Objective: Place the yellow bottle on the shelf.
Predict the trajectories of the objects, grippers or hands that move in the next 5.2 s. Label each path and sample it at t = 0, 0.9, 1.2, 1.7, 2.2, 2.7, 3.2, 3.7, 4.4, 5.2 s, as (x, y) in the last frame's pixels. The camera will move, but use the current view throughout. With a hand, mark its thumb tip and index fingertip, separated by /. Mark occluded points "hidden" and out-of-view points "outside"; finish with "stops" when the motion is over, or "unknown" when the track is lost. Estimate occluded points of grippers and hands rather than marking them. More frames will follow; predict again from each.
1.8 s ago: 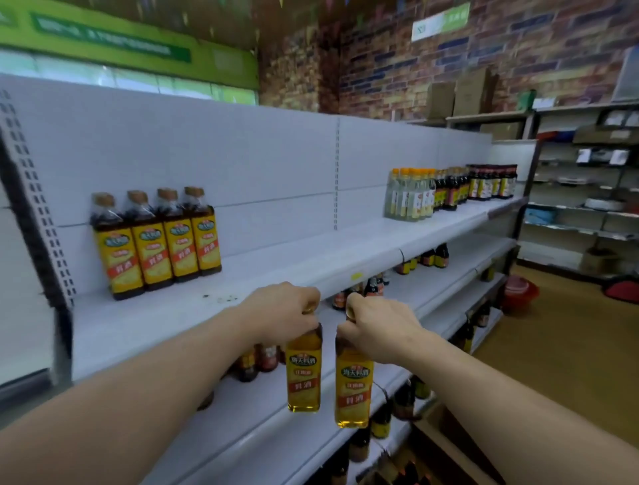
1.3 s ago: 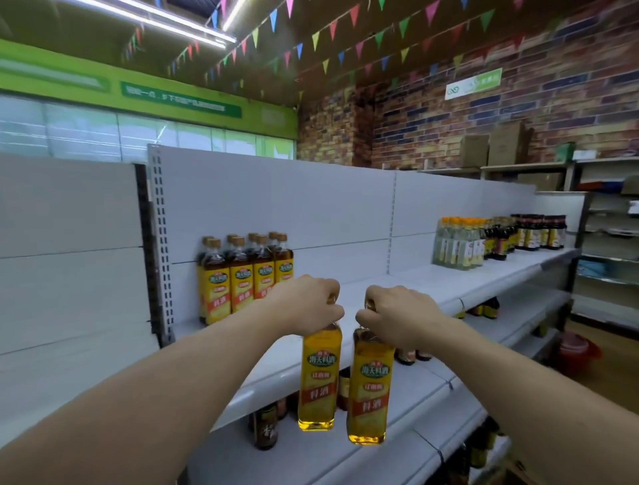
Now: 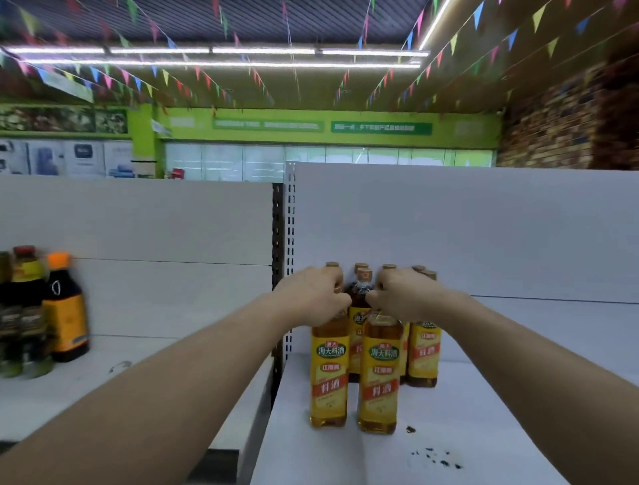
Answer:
yellow-label cooking wine bottle: (329, 366) (331, 347) (331, 346) (332, 346) (334, 353) (336, 341) stops
yellow-label cooking wine bottle: (380, 370) (369, 350) (367, 347) (366, 347) (367, 353) (367, 343) stops
left hand: (346, 295)/(337, 296) (337, 287)/(342, 277) (340, 285)/(342, 275) (340, 287)/(343, 280) (343, 295)/(340, 262) (333, 408)/(333, 401) outside outside unknown
right hand: (372, 293)/(387, 305) (367, 290)/(369, 276) (366, 288)/(366, 274) (363, 290)/(365, 274) (368, 298)/(368, 267) (362, 418)/(371, 411) outside unknown

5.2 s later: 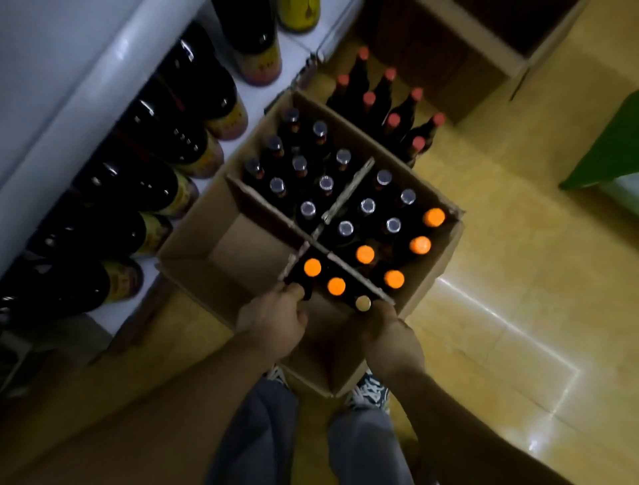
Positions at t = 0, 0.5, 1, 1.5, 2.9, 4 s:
yellow-label cooking wine bottle: (297, 293) (300, 291) (301, 300) (307, 329) hidden hidden
yellow-label cooking wine bottle: (362, 303) (356, 301) (356, 312) (355, 340) hidden hidden
left hand: (304, 307)/(304, 284) (303, 299)/(303, 276) (296, 305)/(303, 285) (301, 331)/(306, 308) unknown
right hand: (366, 330)/(373, 304) (358, 307)/(361, 291) (362, 315)/(363, 301) (367, 353)/(369, 325) unknown

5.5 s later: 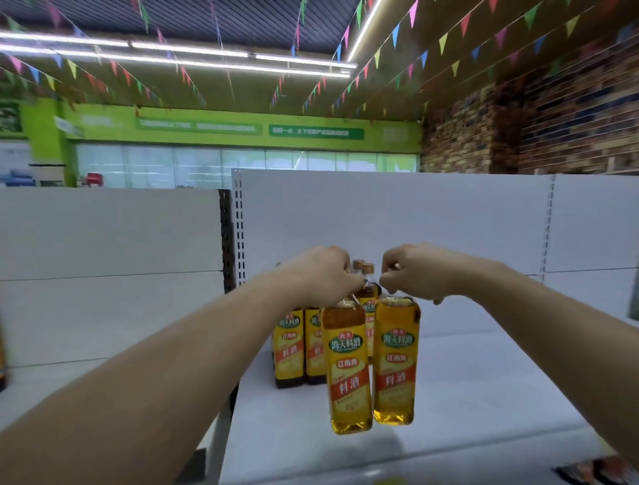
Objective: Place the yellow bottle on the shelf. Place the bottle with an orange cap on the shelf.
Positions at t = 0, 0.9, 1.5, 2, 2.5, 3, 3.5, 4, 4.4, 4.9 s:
yellow-label cooking wine bottle: (346, 360) (348, 342) (347, 341) (345, 338) (345, 338) (351, 343) (352, 333) stops
yellow-label cooking wine bottle: (396, 354) (386, 340) (379, 337) (375, 333) (375, 332) (379, 332) stops
left hand: (361, 276)/(346, 283) (363, 281)/(357, 276) (362, 279)/(353, 274) (357, 278)/(349, 271) (360, 278)/(352, 265) (360, 296)/(358, 271) (338, 407)/(341, 392) outside outside outside
right hand: (381, 277)/(388, 284) (380, 280)/(379, 276) (379, 282)/(372, 272) (376, 279)/(366, 269) (376, 278)/(364, 263) (379, 294)/(378, 269) (376, 416)/(389, 392) outside outside unknown

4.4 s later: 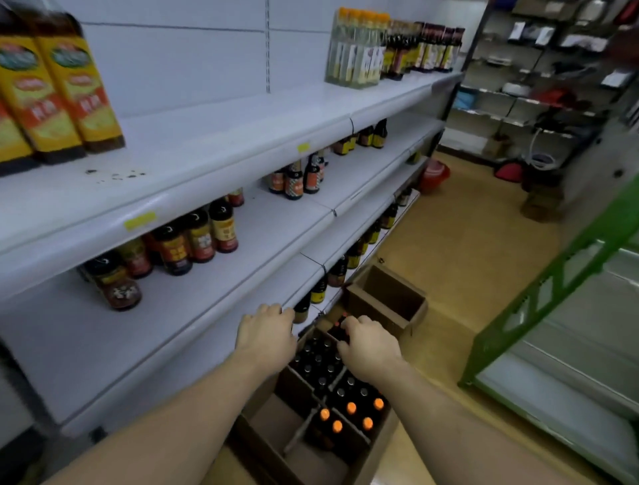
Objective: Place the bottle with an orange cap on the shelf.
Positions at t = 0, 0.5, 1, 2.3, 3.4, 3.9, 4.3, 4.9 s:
orange-capped soy sauce bottle: (323, 418) (323, 418) (323, 418) (323, 420) (347, 374) (350, 328) (335, 290) (344, 238)
orange-capped soy sauce bottle: (335, 429) (335, 429) (335, 429) (336, 428) (368, 382) (377, 327) (370, 279) (386, 217)
left hand: (291, 330)/(290, 316) (348, 362)/(345, 350) (331, 393)/(332, 383) (324, 422)/(327, 412) (352, 376)/(350, 363) (355, 315)/(348, 306) (350, 269)/(340, 262) (352, 206)/(336, 202)
right hand: (342, 338)/(346, 323) (393, 370)/(391, 356) (369, 400)/(373, 391) (335, 428)/(340, 423) (363, 381)/(369, 374) (371, 314)/(377, 304) (365, 263)/(374, 257) (373, 193)/(379, 186)

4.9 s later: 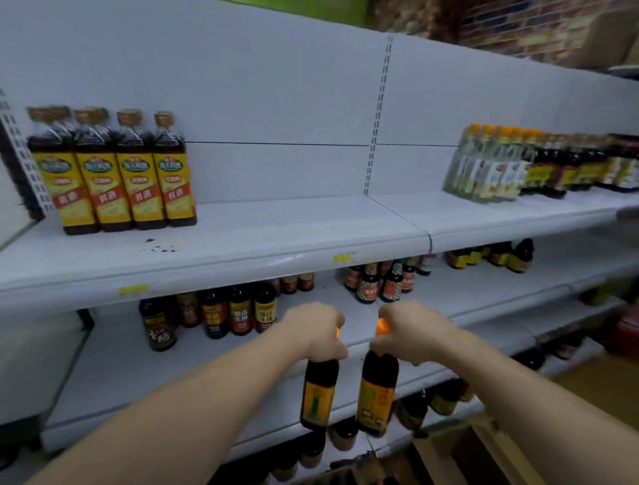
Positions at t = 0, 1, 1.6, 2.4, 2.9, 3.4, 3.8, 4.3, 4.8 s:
orange-capped soy sauce bottle: (319, 385) (301, 220) (254, 174) (242, 180) (243, 179) (244, 179) (237, 177) (224, 167) (223, 165)
orange-capped soy sauce bottle: (377, 386) (356, 220) (297, 175) (274, 177) (277, 178) (270, 176) (262, 173) (245, 164) (244, 162)
left hand: (347, 348)/(332, 334) (319, 153)/(308, 148) (261, 115)/(254, 112) (239, 132)/(243, 132) (255, 165)/(224, 149) (250, 197)/(233, 194) (240, 194)/(230, 196) (224, 185)/(218, 189) (223, 185)/(216, 186)
right hand: (374, 343)/(390, 337) (358, 158)/(369, 154) (295, 122)/(304, 123) (272, 135)/(276, 133) (274, 185)/(286, 169) (268, 189)/(278, 181) (259, 188)/(270, 185) (244, 178)/(254, 178) (240, 175)/(251, 176)

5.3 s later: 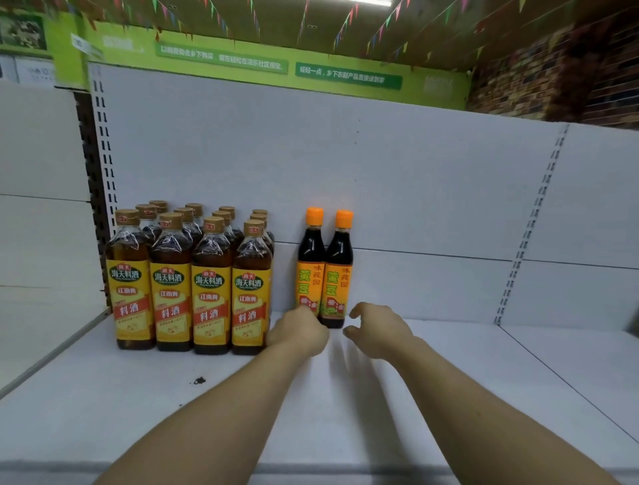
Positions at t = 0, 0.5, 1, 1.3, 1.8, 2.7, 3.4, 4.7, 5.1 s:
left hand: (315, 324)/(310, 321) (385, 390)/(370, 361) outside outside outside unknown
right hand: (348, 324)/(354, 311) (427, 380)/(431, 358) outside outside outside outside outside outside unknown

